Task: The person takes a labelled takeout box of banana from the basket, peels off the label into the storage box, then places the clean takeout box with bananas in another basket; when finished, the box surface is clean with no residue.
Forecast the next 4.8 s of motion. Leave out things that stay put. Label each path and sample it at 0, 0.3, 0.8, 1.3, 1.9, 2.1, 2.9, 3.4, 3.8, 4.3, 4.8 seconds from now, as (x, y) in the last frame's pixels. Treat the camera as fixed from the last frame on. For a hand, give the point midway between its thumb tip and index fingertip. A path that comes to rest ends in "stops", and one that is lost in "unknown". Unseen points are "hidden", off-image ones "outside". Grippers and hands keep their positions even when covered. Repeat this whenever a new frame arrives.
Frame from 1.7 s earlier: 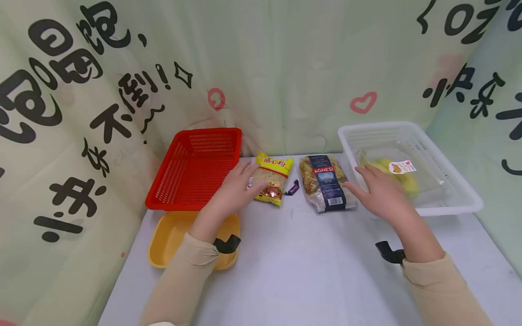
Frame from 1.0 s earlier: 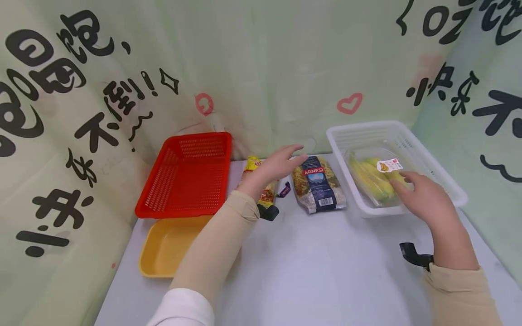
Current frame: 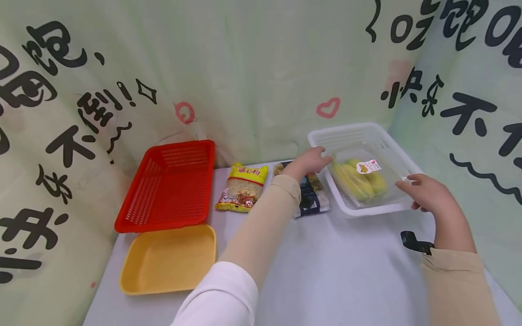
clear plastic takeout box of bananas: (364, 176) (364, 176) (365, 175) (365, 175) (368, 169) (371, 165) (363, 157) (341, 164) (323, 172) (300, 184) (281, 190)
white banana label sticker: (368, 167) (368, 167) (368, 167) (368, 167) (372, 160) (376, 155) (366, 146) (343, 155) (326, 163) (304, 175) (284, 181)
left hand: (334, 152) (339, 152) (341, 155) (340, 154) (345, 144) (347, 139) (336, 132) (316, 136) (301, 144) (279, 156) (259, 163)
right hand: (407, 180) (409, 181) (406, 187) (400, 184) (403, 180) (407, 176) (403, 165) (378, 175) (360, 183) (338, 194) (318, 200)

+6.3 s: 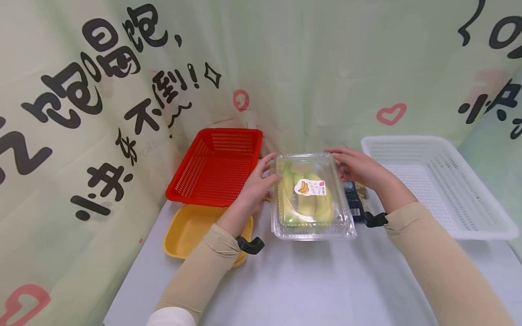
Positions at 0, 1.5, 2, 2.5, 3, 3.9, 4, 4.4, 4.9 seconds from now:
clear plastic takeout box of bananas: (310, 196) (315, 198) (316, 196) (313, 195) (308, 197) (307, 200) (307, 201) (307, 205) (305, 209)
white banana label sticker: (311, 187) (316, 189) (316, 187) (315, 187) (311, 188) (309, 190) (308, 191) (307, 195) (306, 199)
left hand: (286, 165) (282, 185) (284, 207) (285, 209) (278, 204) (271, 199) stops
right hand: (334, 153) (344, 159) (347, 158) (348, 159) (350, 163) (355, 174) (354, 175) (352, 167) (335, 167)

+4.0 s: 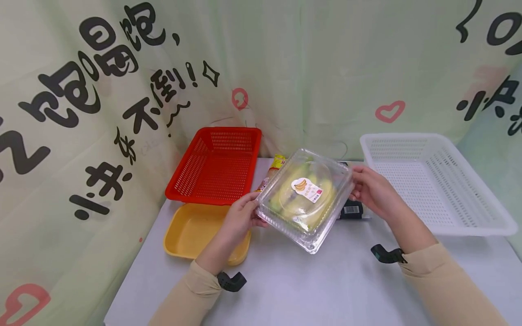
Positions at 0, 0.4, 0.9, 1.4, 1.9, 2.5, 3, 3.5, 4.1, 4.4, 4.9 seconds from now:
clear plastic takeout box of bananas: (306, 199) (306, 203) (304, 207) (305, 210) (305, 208) (309, 198) (308, 195) (307, 195) (306, 199) (305, 202) (306, 210)
white banana label sticker: (307, 189) (306, 193) (305, 197) (304, 201) (306, 198) (309, 191) (305, 189) (305, 189) (303, 193) (302, 195) (302, 203)
left hand: (269, 196) (267, 197) (267, 198) (266, 197) (263, 190) (261, 185) (266, 185) (268, 182) (270, 182) (269, 184) (271, 190)
right hand: (353, 173) (350, 164) (334, 165) (332, 171) (335, 170) (347, 169) (353, 174) (355, 180) (356, 185) stops

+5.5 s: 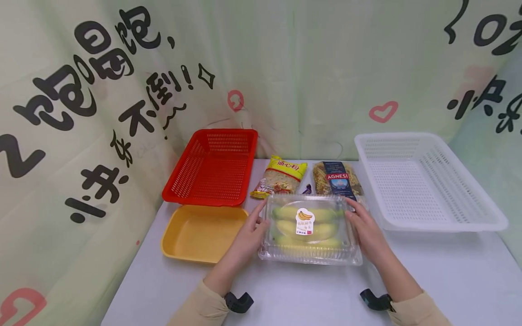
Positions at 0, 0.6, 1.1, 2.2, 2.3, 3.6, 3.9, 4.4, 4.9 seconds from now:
left hand: (274, 207) (277, 216) stops
right hand: (351, 201) (350, 208) (349, 212) (349, 209) (349, 209) (322, 236) (320, 239) (317, 236) (317, 234)

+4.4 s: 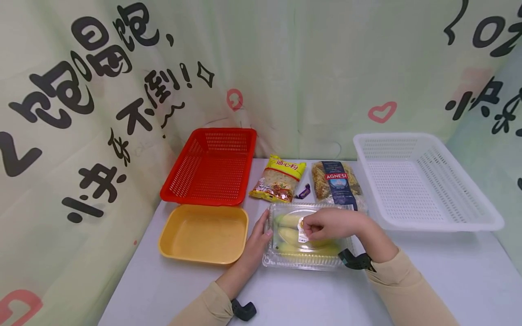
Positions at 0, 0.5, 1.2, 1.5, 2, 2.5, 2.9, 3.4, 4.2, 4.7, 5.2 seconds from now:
white banana label sticker: (303, 231) (303, 230) (305, 225) (305, 225) (305, 228) (303, 227) (303, 226) (302, 225) (302, 220) (303, 217) (304, 215)
right hand: (316, 235) (316, 233) (315, 224) (314, 222) (317, 232) (315, 229) (315, 226) (314, 224) (311, 218) (311, 214) (312, 212)

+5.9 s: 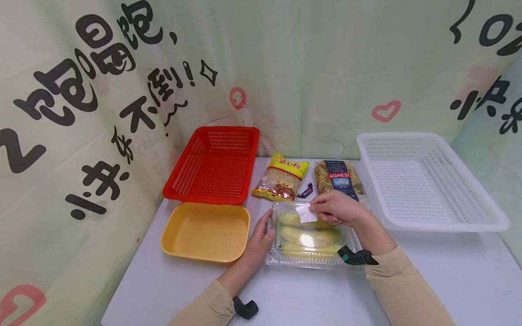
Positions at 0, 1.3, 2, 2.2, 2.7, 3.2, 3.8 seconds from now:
white banana label sticker: (307, 213) (310, 199) (308, 195) (306, 197) (312, 210) (310, 204) (310, 198)
right hand: (314, 209) (320, 197) stops

